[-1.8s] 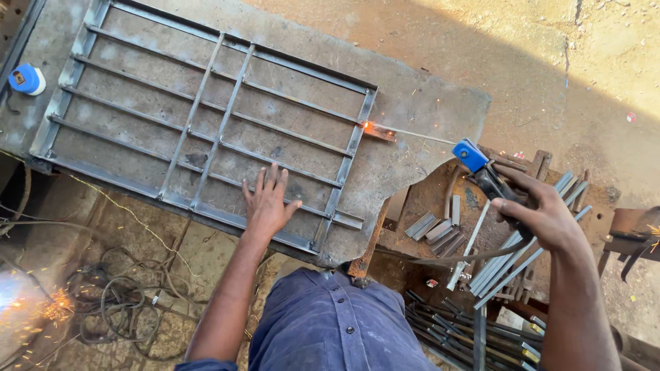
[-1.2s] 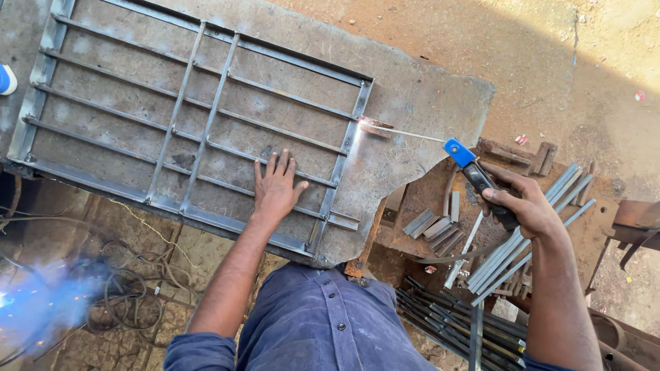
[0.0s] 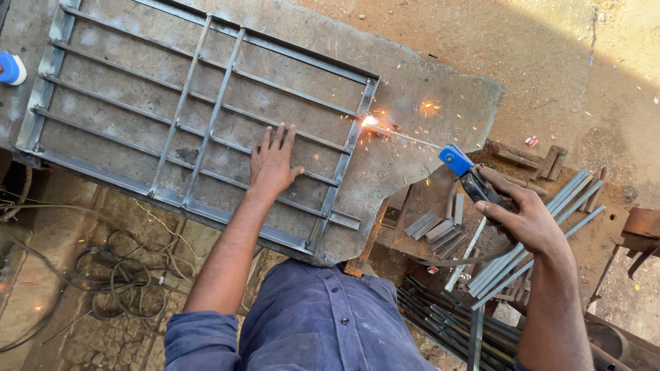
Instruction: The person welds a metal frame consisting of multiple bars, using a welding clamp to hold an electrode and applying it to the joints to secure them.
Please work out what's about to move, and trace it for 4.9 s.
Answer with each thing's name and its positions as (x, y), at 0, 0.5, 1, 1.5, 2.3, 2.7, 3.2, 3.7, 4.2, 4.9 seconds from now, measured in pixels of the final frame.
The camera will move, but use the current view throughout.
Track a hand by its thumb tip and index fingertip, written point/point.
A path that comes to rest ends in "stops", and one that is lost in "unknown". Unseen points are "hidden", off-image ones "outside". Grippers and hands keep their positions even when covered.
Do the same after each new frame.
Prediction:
blue and black electrode holder with welding rod: (471, 178) (473, 192) (468, 191) (467, 192) (467, 190) stops
right hand: (479, 208)/(483, 173) (479, 226)/(488, 188) (474, 224)/(482, 186) (473, 225)/(482, 186) (474, 224)/(482, 186) (472, 221)/(480, 185) (470, 219)/(478, 181) (470, 219)/(478, 181) (472, 217)/(481, 178) (469, 218)/(476, 183)

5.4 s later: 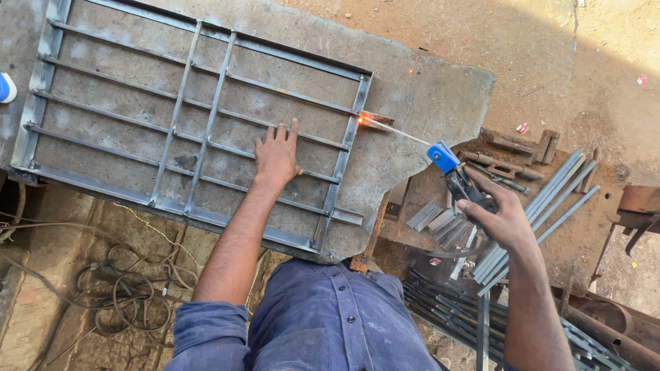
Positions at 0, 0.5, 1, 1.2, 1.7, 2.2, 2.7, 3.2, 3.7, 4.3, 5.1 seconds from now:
blue and black electrode holder with welding rod: (456, 177) (448, 183) (527, 219) (545, 244) (549, 291) (538, 305) (531, 309) (525, 320) (519, 326) (512, 297) (358, 273)
short grey angle iron piece: hidden hidden hidden hidden hidden hidden hidden (456, 160) (433, 172) (397, 189) outside
short grey angle iron piece: hidden hidden hidden hidden hidden hidden hidden (463, 162) (437, 176) (398, 199) outside
left hand: (302, 173)/(293, 118) (309, 165)/(296, 115) (292, 132)/(291, 120) (368, 158)/(367, 153) (443, 210)/(437, 199) (434, 216)/(436, 199) (434, 206)/(440, 190) (465, 185)/(462, 165) (439, 183)/(446, 182) (424, 211)/(399, 171) outside
right hand: (460, 208)/(469, 169) (451, 211)/(461, 176) (529, 251)/(534, 215) (553, 276)/(545, 242) (560, 321)/(542, 289) (548, 335)/(532, 304) (541, 341)/(528, 309) (534, 350)/(521, 320) (528, 358)/(516, 324) (540, 322)/(491, 288) (393, 284)/(351, 277)

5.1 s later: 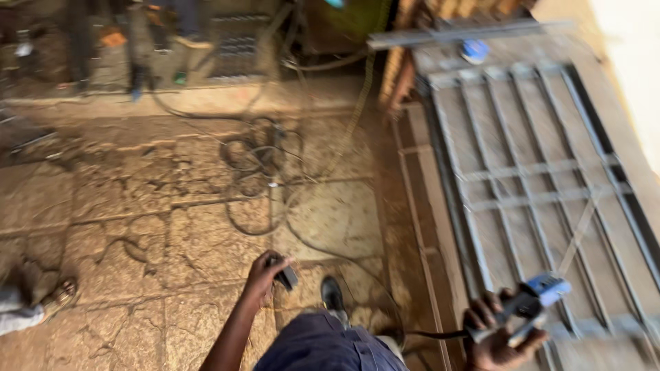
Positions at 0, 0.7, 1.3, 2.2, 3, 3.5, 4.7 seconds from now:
blue and black electrode holder with welding rod: (524, 304) (481, 97) (493, 100) (515, 105) (478, 132) (518, 50) hidden
short grey angle iron piece: (288, 278) (276, 223) (286, 125) (444, 37) (487, 71) stops
short grey angle iron piece: (283, 275) (265, 222) (272, 118) (439, 13) (474, 33) hidden hidden
bunch of long thin steel rods: (469, 34) (469, 34) (469, 34) (469, 34) (469, 34) (438, 1) (428, 9)
left hand: (288, 258)/(284, 261) (264, 218)/(259, 215) (277, 122)/(273, 116) (441, 22)/(445, 16) (476, 41)/(477, 33) (357, 84)/(354, 67) (356, 84)/(345, 74)
right hand: (547, 340)/(505, 300) (500, 117)/(469, 103) (492, 44)/(485, 32) (487, 109)/(503, 113) (461, 127)/(464, 134) (468, 64)/(461, 56) (431, 63)/(437, 58)

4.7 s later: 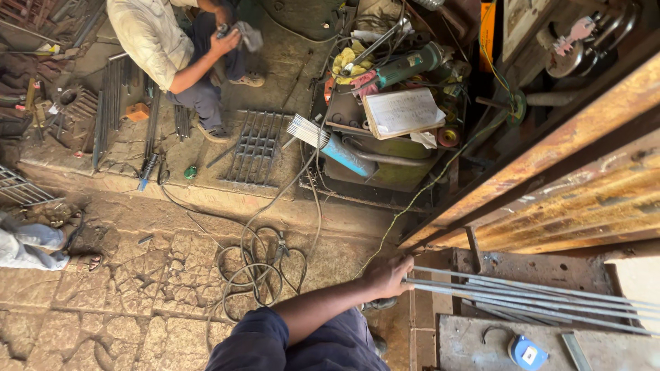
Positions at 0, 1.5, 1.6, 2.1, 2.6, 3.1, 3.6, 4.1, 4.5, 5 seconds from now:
short grey angle iron piece: (575, 351) (575, 351) (575, 351) (575, 351) (504, 338) (518, 355) stops
bunch of long thin steel rods: (536, 297) (587, 297) stops
left hand: (416, 289)/(410, 268) (489, 320)/(509, 324) (485, 318)/(501, 324) (488, 324)/(497, 324) (482, 320)/(500, 324) (497, 339)/(519, 347) (501, 342)/(520, 349) stops
right hand: (509, 356)/(520, 337) outside outside outside outside outside outside outside outside outside

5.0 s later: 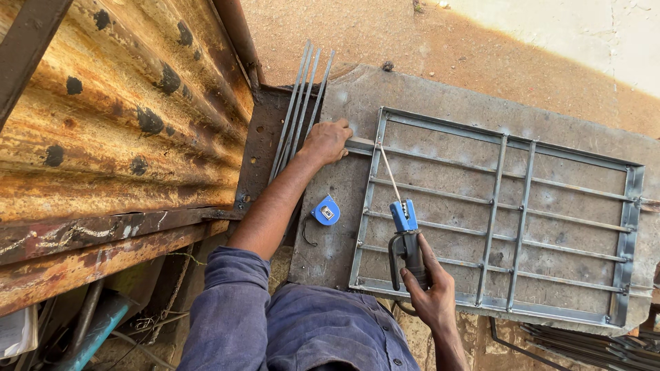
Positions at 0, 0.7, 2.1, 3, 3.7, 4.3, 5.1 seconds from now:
blue and black electrode holder with welding rod: (407, 239) (404, 238) (406, 236) (414, 243) (425, 249) (441, 268) (444, 305)
short grey angle iron piece: (359, 146) (358, 146) (357, 145) (356, 145) (335, 127) stops
left hand: (346, 155)/(347, 135) (347, 154)/(346, 135) (340, 148)/(346, 136) (346, 153)/(345, 135) (336, 143)/(339, 121) (324, 144)/(340, 124) (326, 229)/(312, 205)
right hand: (405, 273)/(423, 236) (401, 271)/(419, 234) (402, 269)/(420, 231) (409, 276)/(431, 242) (417, 282)/(441, 248) (433, 302)/(457, 270) (440, 337)/(459, 302)

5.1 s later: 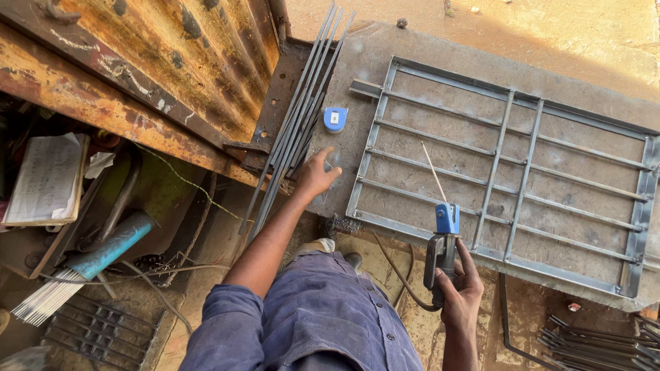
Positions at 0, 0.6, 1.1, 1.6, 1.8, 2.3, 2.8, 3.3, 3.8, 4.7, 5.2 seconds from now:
blue and black electrode holder with welding rod: (444, 243) (443, 261) (379, 265) (341, 262) (332, 266) (327, 264) (325, 263) (318, 255) (316, 251) (308, 246) (310, 245)
short grey angle iron piece: (331, 161) (335, 164) (323, 159) (307, 162) (305, 162) (307, 161) (325, 158) stops
left hand: (340, 170)/(329, 148) (325, 161)/(321, 152) (316, 169)/(320, 146) (298, 149)/(319, 142) (294, 158)/(307, 150) (291, 167)/(300, 146) (309, 168)/(316, 147) stops
right hand: (437, 272)/(461, 243) (434, 291)/(457, 259) (367, 296)/(398, 266) (321, 289)/(362, 268) (311, 291)/(354, 273) (306, 292)/(348, 271) (302, 290)/(342, 270) (298, 285)/(331, 260) (296, 283)/(329, 256) (290, 276)/(321, 247) (293, 276)/(323, 247)

